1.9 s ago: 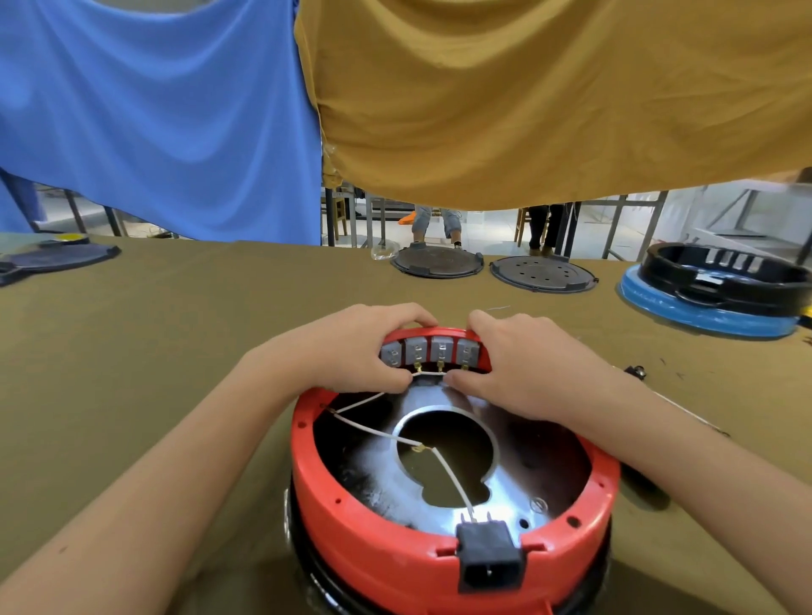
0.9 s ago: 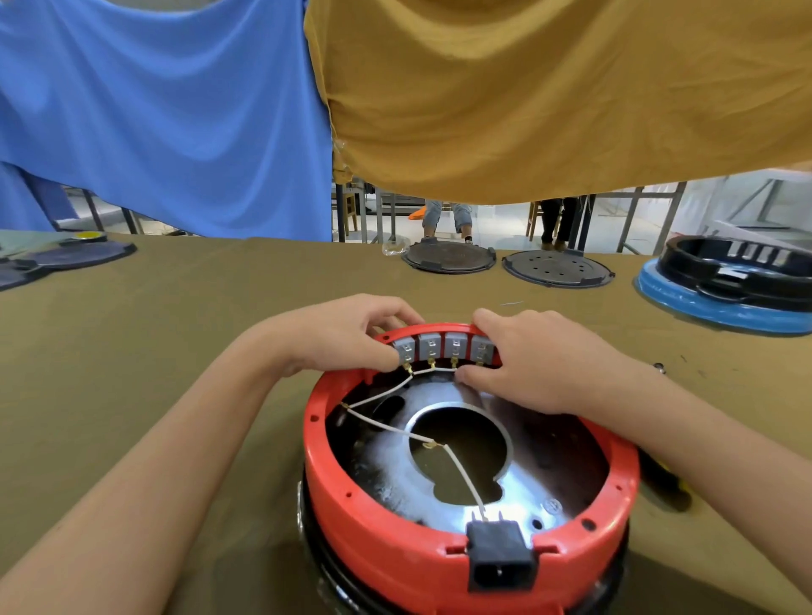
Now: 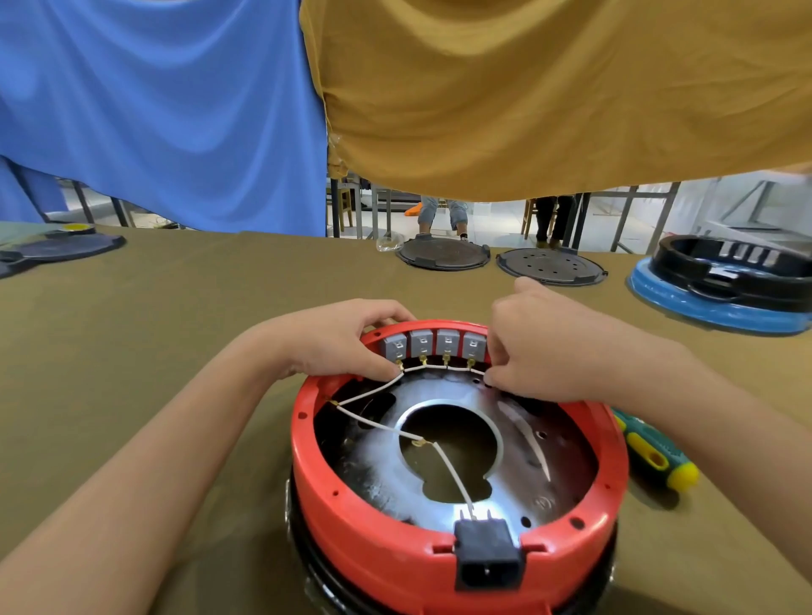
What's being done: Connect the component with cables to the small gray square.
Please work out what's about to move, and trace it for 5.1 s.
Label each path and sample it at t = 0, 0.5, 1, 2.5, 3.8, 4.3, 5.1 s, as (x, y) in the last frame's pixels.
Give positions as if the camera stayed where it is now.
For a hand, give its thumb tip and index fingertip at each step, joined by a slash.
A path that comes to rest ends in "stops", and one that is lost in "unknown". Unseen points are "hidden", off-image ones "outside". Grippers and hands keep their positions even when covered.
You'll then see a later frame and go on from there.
red round cooker housing: (457, 472) (458, 474) (461, 475) (453, 471) (445, 466) (442, 462) (447, 451)
single white wire with ring terminal: hidden hidden hidden hidden hidden (699, 401) (657, 405)
left hand: (400, 372)/(424, 333) (378, 390)/(415, 339) (383, 389)/(419, 332) (405, 333)/(423, 313) (409, 340)/(418, 317) (331, 373)/(354, 347) (331, 365)/(352, 342)
right hand: (481, 364)/(515, 370) (470, 360)/(497, 373) (466, 355)/(496, 370) (477, 316)/(468, 313) (485, 322)/(474, 322) (595, 321)/(567, 329) (627, 388)/(626, 391)

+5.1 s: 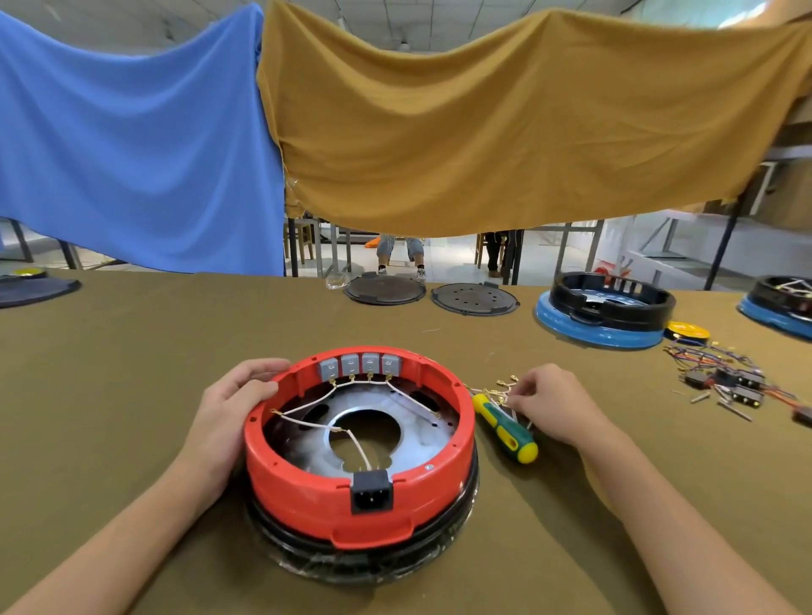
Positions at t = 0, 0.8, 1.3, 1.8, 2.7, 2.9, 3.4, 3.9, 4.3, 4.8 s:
red round cooker housing: (362, 448) (376, 458) stops
single white wire with ring terminal: (525, 406) (412, 333) (360, 363) (357, 362) (361, 368) (365, 368) (383, 370) (397, 372) (398, 374) (393, 369)
left hand: (274, 388)/(291, 369) (335, 330)/(346, 329) (355, 320)/(372, 316) (356, 323)/(356, 312) (346, 315)/(358, 309) (348, 319)/(358, 313) (355, 324)/(365, 316) (354, 322)/(358, 323) (353, 325)/(363, 321) (357, 328)/(365, 330)
right hand: (510, 395)/(509, 398) (411, 336)/(402, 331) (363, 366)/(356, 366) (357, 353)/(355, 357) (354, 355)/(355, 360) (358, 350)/(355, 356) (367, 337)/(355, 346) (365, 337)/(359, 340) stops

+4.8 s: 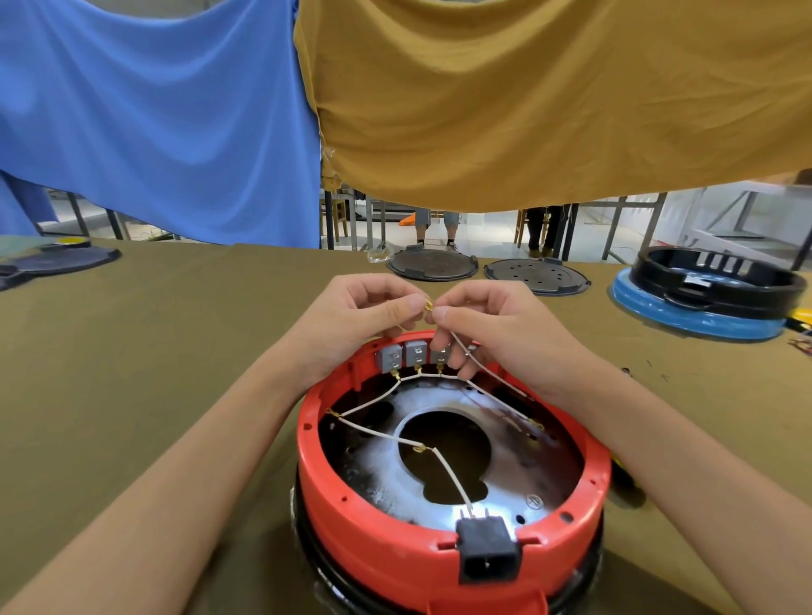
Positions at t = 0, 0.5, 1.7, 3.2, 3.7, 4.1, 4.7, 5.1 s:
red round cooker housing: (450, 476) (450, 476) (454, 480) (446, 477) (448, 474) (446, 456) (452, 466) (451, 466)
single white wire with ring terminal: (475, 359) (490, 360) (511, 402) (513, 392) (523, 388) (488, 395) (450, 412) (455, 406)
left hand: (422, 304)/(430, 307) (423, 306)/(431, 306) (411, 341)/(429, 329) (440, 335)/(450, 333) (410, 339)/(422, 326) (382, 343)/(389, 334) (400, 338)/(406, 343) (401, 339)/(405, 344)
right hand: (433, 315)/(428, 321) (432, 317)/(422, 335) (456, 343)/(460, 355) (438, 337)/(447, 356) (449, 342)/(460, 368) (431, 354)/(436, 362) (418, 373)/(418, 386) (419, 370)/(415, 378)

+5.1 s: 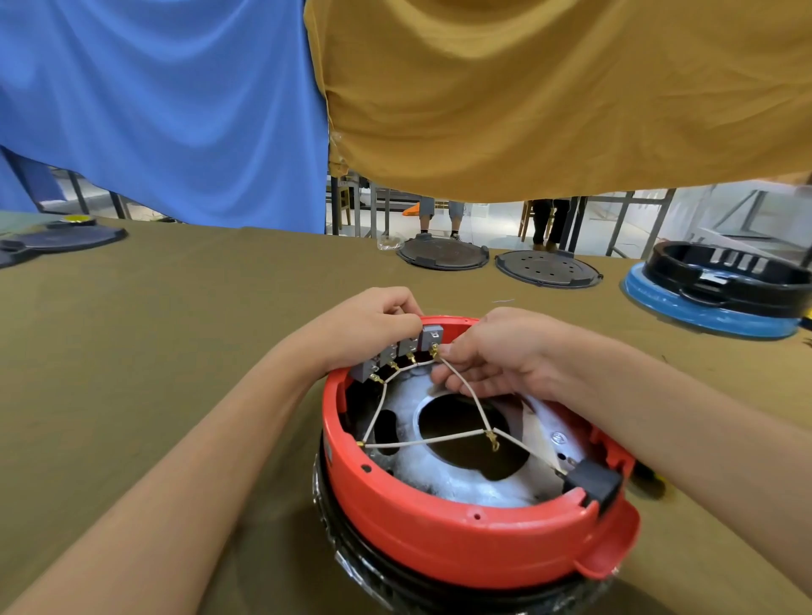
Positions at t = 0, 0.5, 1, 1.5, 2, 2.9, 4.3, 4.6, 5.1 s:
red round cooker housing: (473, 453) (474, 452) (474, 452) (473, 452) (472, 450) (470, 450) (454, 443) (449, 434) (458, 441)
single white wire with ring terminal: (473, 394) (475, 391) (475, 402) (458, 404) (469, 404) (473, 408) (503, 397) stops
left hand: (421, 325)/(423, 331) (418, 324)/(424, 330) (418, 322)/(424, 330) (415, 326)/(421, 330) (417, 325)/(423, 331) (417, 328)/(424, 332) (414, 331)/(430, 314) (399, 328)/(435, 311) (404, 332)/(443, 317)
right hand: (438, 357)/(432, 365) (438, 352)/(434, 359) (440, 350)/(447, 366) (437, 343)/(446, 357) (433, 341)/(446, 352) (440, 347)/(445, 356) (539, 331)/(533, 347) (613, 337)/(607, 347) (623, 405)/(628, 393)

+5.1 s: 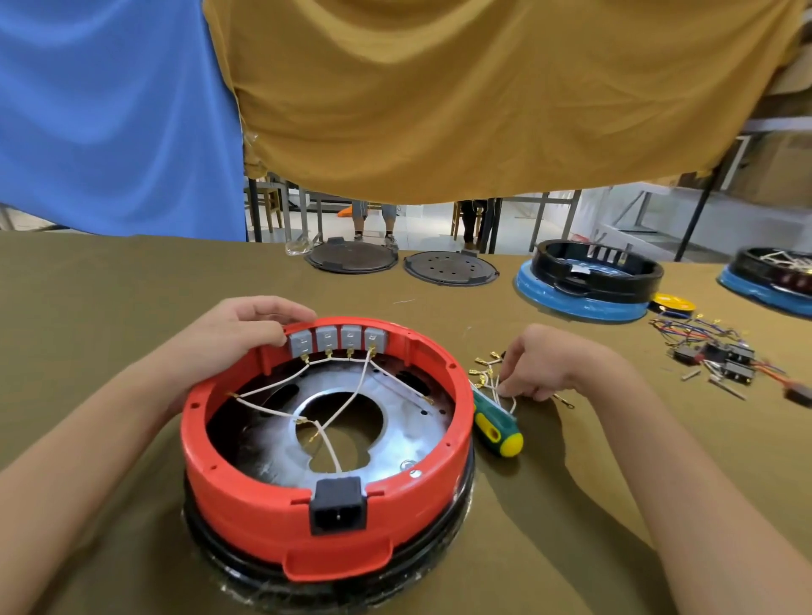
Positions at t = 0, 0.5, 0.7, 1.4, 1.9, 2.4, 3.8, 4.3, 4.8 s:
red round cooker housing: (329, 444) (331, 445) (333, 445) (350, 452) stops
short white jumper wire with brass clips: (496, 383) (504, 340) (496, 331) (318, 301) (336, 319) (323, 300) (320, 312) (320, 358) (322, 365)
left hand: (282, 341)/(318, 323) (282, 343)/(319, 325) (287, 344)/(319, 325) (306, 298)/(309, 297) (311, 311)/(319, 306) (311, 306)/(306, 297) (313, 304)/(318, 297) (299, 339)/(310, 322) (299, 353)/(300, 334)
right hand: (494, 392)/(500, 380) (504, 329)/(500, 318) (489, 320)/(490, 302) (326, 308)/(327, 287) (334, 315)/(330, 302) (332, 313)/(336, 302) (326, 316)/(320, 316) (323, 353)/(317, 355) (323, 362)/(327, 368)

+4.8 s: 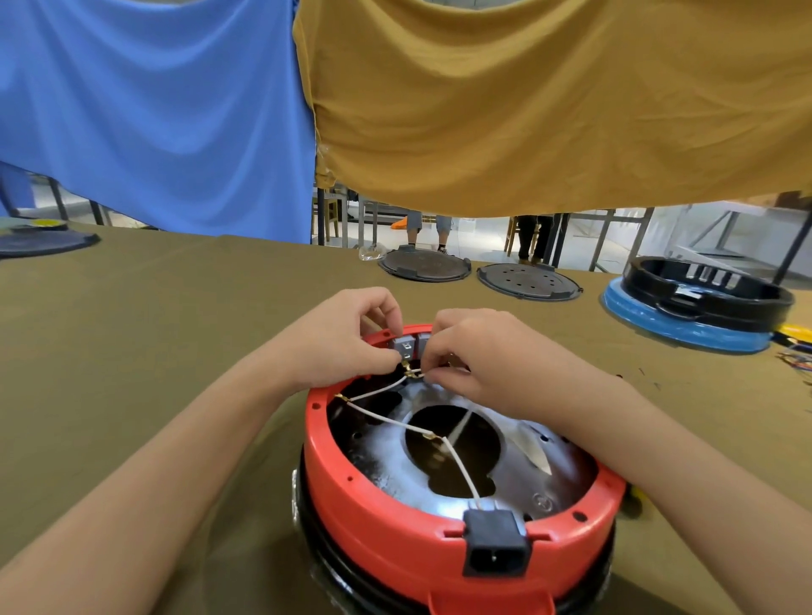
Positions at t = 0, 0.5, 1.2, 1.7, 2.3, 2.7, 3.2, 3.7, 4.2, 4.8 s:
short white jumper wire with brass clips: (424, 372) (422, 363) (423, 361) (418, 365) (420, 366) (419, 367) (416, 364) (438, 360) (433, 368) (431, 369)
left hand: (397, 357)/(401, 336) (409, 367)/(400, 343) (409, 366)/(401, 344) (408, 363)/(398, 345) (411, 367)/(400, 348) (410, 365)/(399, 349) (410, 361)/(399, 340) (407, 358)/(405, 329) (419, 362)/(431, 368) (422, 369)/(429, 371)
right hand: (424, 368)/(425, 375) (418, 352)/(425, 363) (418, 349)/(422, 358) (412, 357)/(415, 364) (420, 362)/(417, 370) (418, 361)/(417, 369) (413, 365)/(423, 368) (455, 321)/(453, 329) (429, 373)/(437, 377) (435, 370)/(436, 379)

